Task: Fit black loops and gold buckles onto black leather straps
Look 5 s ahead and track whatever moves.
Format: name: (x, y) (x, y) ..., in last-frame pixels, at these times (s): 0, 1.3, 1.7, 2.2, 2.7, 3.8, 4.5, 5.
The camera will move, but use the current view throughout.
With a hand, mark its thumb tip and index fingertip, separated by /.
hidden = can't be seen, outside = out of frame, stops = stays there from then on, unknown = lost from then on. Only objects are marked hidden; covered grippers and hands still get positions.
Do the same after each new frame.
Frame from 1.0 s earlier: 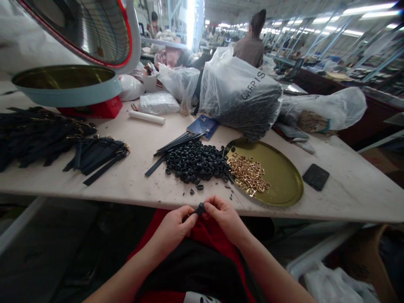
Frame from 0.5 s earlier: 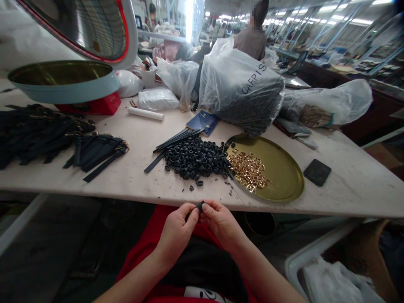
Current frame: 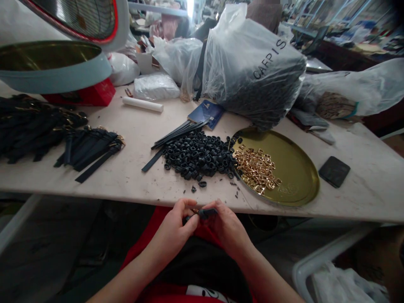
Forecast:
black leather strap: (197, 215) (201, 246) (193, 233) (99, 166) stops
black leather strap: (154, 160) (154, 160) (154, 160) (154, 160) (138, 179) (187, 227) (199, 213) (200, 208)
small black loop: hidden hidden hidden hidden (193, 188) (209, 202) (204, 209) hidden
left hand: (197, 214)/(197, 205) (204, 259)/(209, 242) (195, 241)/(192, 255) (147, 153)/(143, 152) (139, 199)/(144, 189) (191, 233)/(193, 240) (202, 215)/(197, 229) (200, 215)/(200, 214)
right hand: (212, 203)/(202, 211) (207, 253)/(205, 254) (196, 235)/(190, 228) (201, 190)/(198, 185) (198, 187)/(196, 183) (210, 202)/(210, 198) (202, 211)/(205, 207) (218, 206)/(219, 189)

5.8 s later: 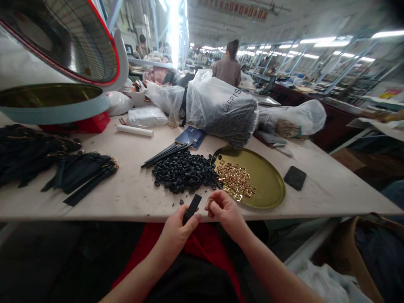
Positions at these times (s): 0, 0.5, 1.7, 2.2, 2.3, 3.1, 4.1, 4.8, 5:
black leather strap: (191, 210) (184, 215) (191, 230) (190, 236) (189, 236) (186, 211) (187, 232) (187, 219) (185, 218)
gold buckle: (208, 208) hidden (187, 231) (186, 235) (186, 235) hidden hidden hidden hidden
small black loop: hidden hidden hidden hidden hidden (209, 180) (196, 226) (194, 216) (195, 215)
left hand: (198, 215)/(197, 215) (192, 217)/(190, 223) (194, 233)/(187, 245) (193, 239)/(186, 250) (192, 240)/(186, 251) (189, 210)/(189, 216) (192, 230)/(190, 242) (188, 223)/(187, 231) (187, 221)/(189, 227)
right hand: (212, 199)/(211, 199) (190, 222)/(190, 221) (196, 223)/(194, 233) (196, 235)/(195, 236) (193, 238)/(193, 238) (209, 181)/(209, 183) (196, 220)/(200, 223) (197, 216)/(198, 217) (197, 216)/(198, 212)

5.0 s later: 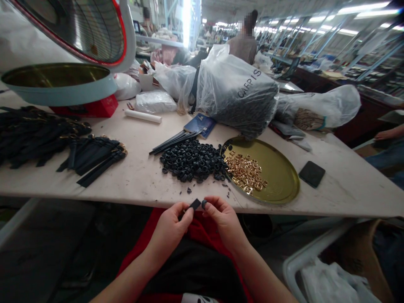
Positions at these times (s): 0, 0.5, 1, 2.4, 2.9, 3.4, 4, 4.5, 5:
black leather strap: (194, 206) (195, 221) (197, 217) (196, 245) (193, 240) (108, 166) (108, 171) stops
black leather strap: hidden hidden hidden hidden hidden hidden (178, 161) (189, 227) (185, 228)
small black loop: (204, 204) (201, 218) (198, 216) hidden hidden hidden hidden hidden hidden
left hand: (195, 210)/(197, 215) (197, 222)/(195, 234) (194, 216)/(194, 210) (196, 251)/(202, 238) (195, 246)/(194, 259) (128, 158)/(124, 157) (157, 173)/(156, 175) (201, 217)/(201, 221) (197, 211)/(201, 211)
right hand: (206, 205)/(207, 201) (203, 217)/(205, 213) (208, 204)/(200, 211) (204, 245)/(201, 246) (197, 242)/(192, 241) (199, 190)/(195, 184) (203, 185)/(199, 181) (215, 185)/(213, 186) (221, 180)/(222, 181)

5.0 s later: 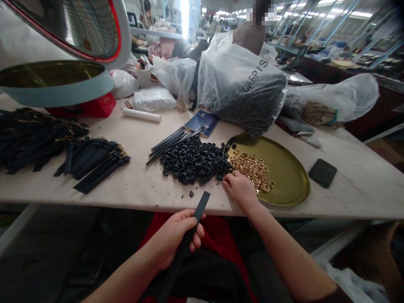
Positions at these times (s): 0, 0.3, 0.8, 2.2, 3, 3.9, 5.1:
black leather strap: (187, 238) (196, 211) (199, 217) (208, 214) (208, 216) (205, 210) (212, 229)
small black loop: (222, 178) (219, 194) (213, 208) hidden hidden hidden hidden
gold buckle: hidden hidden hidden hidden (239, 175) (218, 208) (210, 230)
left hand: (200, 220)/(205, 218) (200, 205)/(205, 215) (202, 219)/(200, 228) (205, 218)/(207, 215) (207, 217)/(207, 225) (217, 211)/(214, 213) (213, 239)/(215, 243)
right hand: (225, 182)/(226, 183) (220, 191)/(219, 188) (215, 206)/(215, 208) (212, 215)/(212, 198) (243, 180)/(242, 180) (215, 213)/(216, 211) (215, 230)/(215, 228)

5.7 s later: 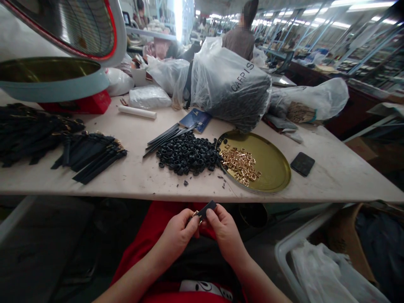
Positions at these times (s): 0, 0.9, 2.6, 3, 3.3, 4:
black leather strap: (203, 213) (201, 187) (206, 200) (197, 206) (198, 207) (195, 242)
gold buckle: (197, 215) hidden (204, 199) (210, 201) (216, 203) hidden
small black loop: hidden (225, 163) (210, 203) (203, 205) (203, 207) (198, 241)
left hand: (201, 216)/(198, 229) (203, 189)/(204, 194) unknown
right hand: (205, 212)/(205, 215) (229, 163)/(227, 165) (214, 198)/(205, 203) (206, 202)/(206, 206) (205, 204)/(206, 201) (203, 239)/(201, 240)

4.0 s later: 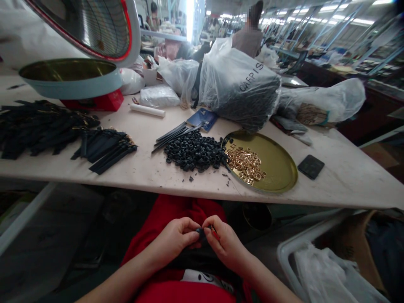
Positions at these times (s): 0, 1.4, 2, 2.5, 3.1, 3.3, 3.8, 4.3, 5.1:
black leather strap: (198, 232) (148, 173) (120, 163) stops
black leather strap: hidden hidden (164, 143) (183, 211) (177, 198) (166, 169) (160, 195) (201, 209) (206, 186)
small black loop: (201, 231) (154, 168) hidden hidden hidden hidden hidden hidden hidden
small black loop: hidden hidden hidden hidden (201, 171) (197, 180) (199, 185) (214, 192) hidden
left hand: (201, 237)/(202, 236) (152, 173)/(151, 179) (158, 155)/(159, 158) (194, 199)/(195, 199) (184, 188)/(185, 182) (168, 165)/(164, 159) (190, 183)/(191, 184) (199, 209)/(205, 200) (212, 188)/(210, 193)
right hand: (206, 230)/(204, 231) (195, 190)/(196, 176) (204, 174)/(201, 172) (201, 175)/(198, 175) (201, 173)/(200, 169) (199, 180)/(196, 178) (199, 186)/(198, 183) (211, 198)/(212, 187) (244, 171)/(242, 171)

